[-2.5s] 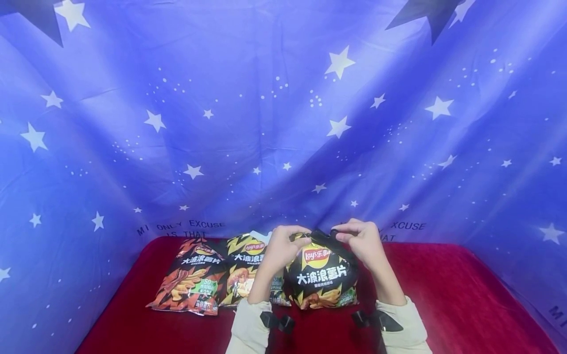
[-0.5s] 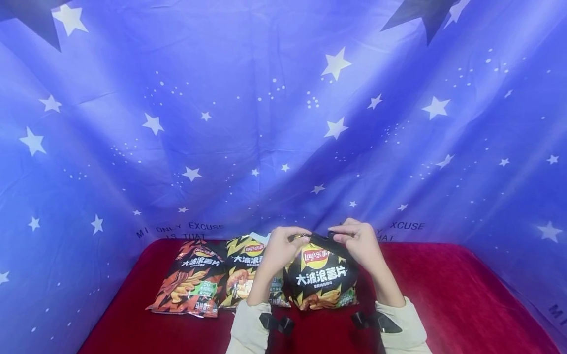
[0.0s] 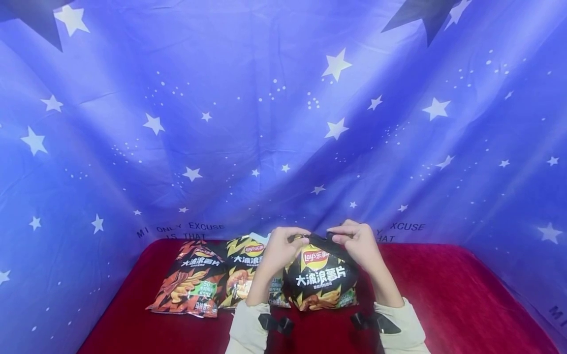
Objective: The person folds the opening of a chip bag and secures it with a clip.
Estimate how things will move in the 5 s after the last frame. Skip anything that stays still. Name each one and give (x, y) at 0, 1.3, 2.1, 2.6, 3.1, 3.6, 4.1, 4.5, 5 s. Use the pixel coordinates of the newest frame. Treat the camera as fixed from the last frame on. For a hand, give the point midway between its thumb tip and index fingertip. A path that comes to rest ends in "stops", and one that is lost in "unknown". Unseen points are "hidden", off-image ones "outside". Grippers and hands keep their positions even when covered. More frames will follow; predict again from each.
black bag clip: (326, 243) (326, 243) (329, 244) (329, 243) (329, 244) (330, 243) (330, 240) (331, 237) (337, 234)
left hand: (317, 238) (319, 238) (320, 237) (320, 237) (321, 236) (318, 235) (291, 225) (296, 256) (302, 261)
right hand: (338, 235) (337, 236) (338, 235) (337, 236) (337, 236) (345, 247) (345, 256) (345, 252) (350, 251)

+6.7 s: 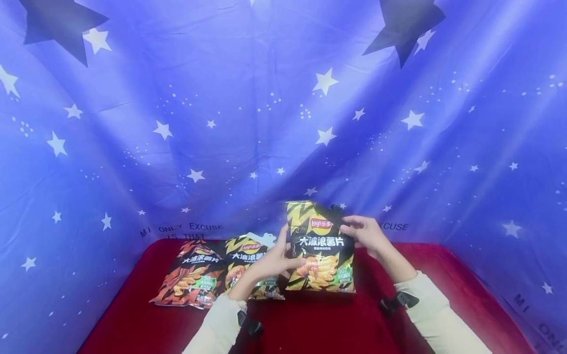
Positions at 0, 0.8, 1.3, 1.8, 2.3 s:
yellow and black Lay's chip bag: (320, 247) (323, 256) (318, 259) (317, 260) hidden
black bag clip: (334, 212) (331, 224) (326, 228) (323, 232) hidden
left hand: (304, 239) (306, 255) (303, 258) (301, 258) unknown
right hand: (348, 225) (344, 237) (341, 241) (340, 243) unknown

